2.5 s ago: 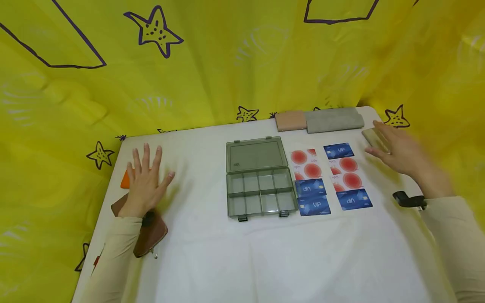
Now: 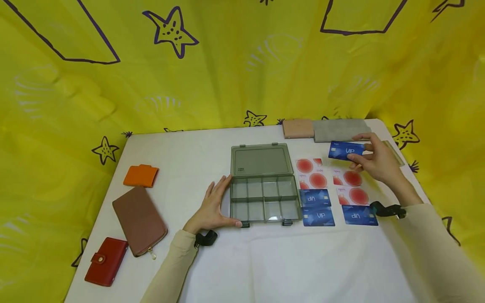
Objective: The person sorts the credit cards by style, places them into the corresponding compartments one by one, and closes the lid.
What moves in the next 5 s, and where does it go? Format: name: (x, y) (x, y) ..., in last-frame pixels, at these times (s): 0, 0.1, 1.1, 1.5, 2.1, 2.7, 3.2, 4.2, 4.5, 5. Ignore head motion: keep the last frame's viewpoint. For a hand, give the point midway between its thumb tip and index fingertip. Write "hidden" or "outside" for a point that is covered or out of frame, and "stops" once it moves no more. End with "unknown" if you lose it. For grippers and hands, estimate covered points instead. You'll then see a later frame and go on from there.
blue VIP card: (346, 151) (336, 153) (250, 212) (251, 212) (251, 212) (251, 212) (251, 212) (251, 212) hidden hidden
blue VIP card: (315, 198) (315, 198) (315, 198) (315, 198) (315, 198) (318, 199) (323, 175) (250, 202) (249, 207) (249, 213)
right hand: (354, 150) (345, 152) (257, 211) (319, 190) (324, 196) (325, 197) (329, 172) (258, 207) (257, 212) (294, 207)

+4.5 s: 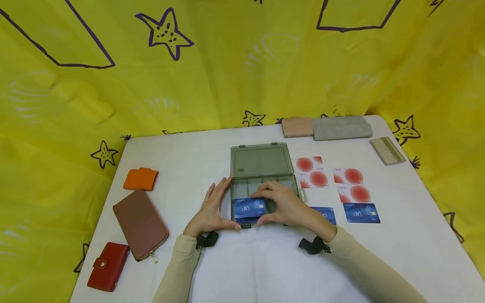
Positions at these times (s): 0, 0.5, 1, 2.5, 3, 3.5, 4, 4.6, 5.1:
blue VIP card: (323, 214) (323, 214) (321, 218) (262, 196) (251, 210) (250, 214) stops
blue VIP card: (361, 213) (361, 213) (361, 213) (361, 213) (361, 213) (361, 213) (366, 215) (366, 218) (347, 203)
right hand: (257, 213) (294, 207) (328, 221) (274, 198) (262, 211) (304, 200) (366, 214) (368, 220) (353, 201)

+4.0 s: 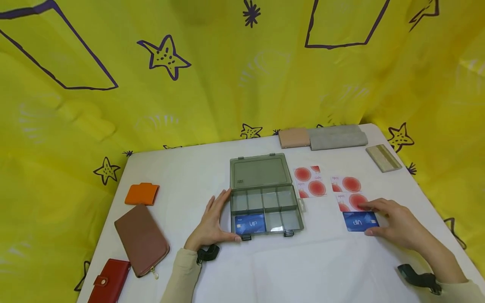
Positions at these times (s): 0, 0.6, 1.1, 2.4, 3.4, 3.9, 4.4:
blue VIP card: (361, 221) (362, 224) (344, 210) (248, 225) stops
white card with red circle: (308, 173) (308, 173) (308, 173) (308, 173) (306, 175) (311, 175) (318, 167)
right hand: (366, 221) (367, 227) (352, 208) (254, 229) (313, 176) (316, 174) (323, 166)

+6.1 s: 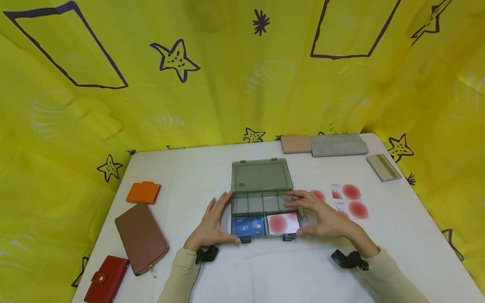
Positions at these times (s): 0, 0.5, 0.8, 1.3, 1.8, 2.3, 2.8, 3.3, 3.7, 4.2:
white card with red circle: (314, 195) (314, 195) (312, 197) (314, 194) (309, 189) (287, 218) (281, 226) stops
right hand: (294, 222) (320, 193) (320, 197) (324, 197) (321, 191) (299, 220) (301, 220) (353, 191) stops

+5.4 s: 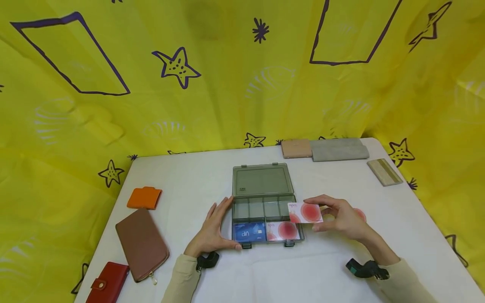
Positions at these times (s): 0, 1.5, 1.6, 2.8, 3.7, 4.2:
white card with red circle: (305, 213) (280, 232) (280, 232) (280, 232) (280, 232) hidden
white card with red circle: (359, 215) (349, 218) (348, 218) (336, 212) (293, 228) (283, 228)
right hand: (313, 216) (356, 221) (356, 222) (345, 211) (304, 234) (301, 209)

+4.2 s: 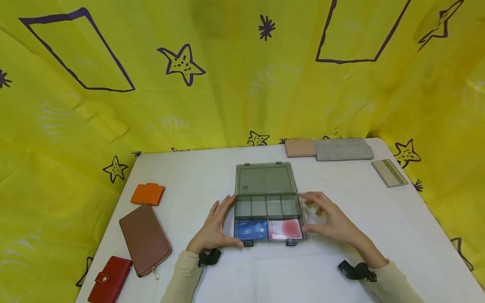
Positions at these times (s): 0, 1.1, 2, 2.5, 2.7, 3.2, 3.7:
translucent green compartment box: (268, 205) (269, 217) stops
left hand: (243, 219) (240, 208) (247, 226) (250, 227) (252, 227) (252, 225) (240, 214)
right hand: (304, 208) (299, 204) (294, 227) (287, 228) (288, 226) (290, 223) (306, 208)

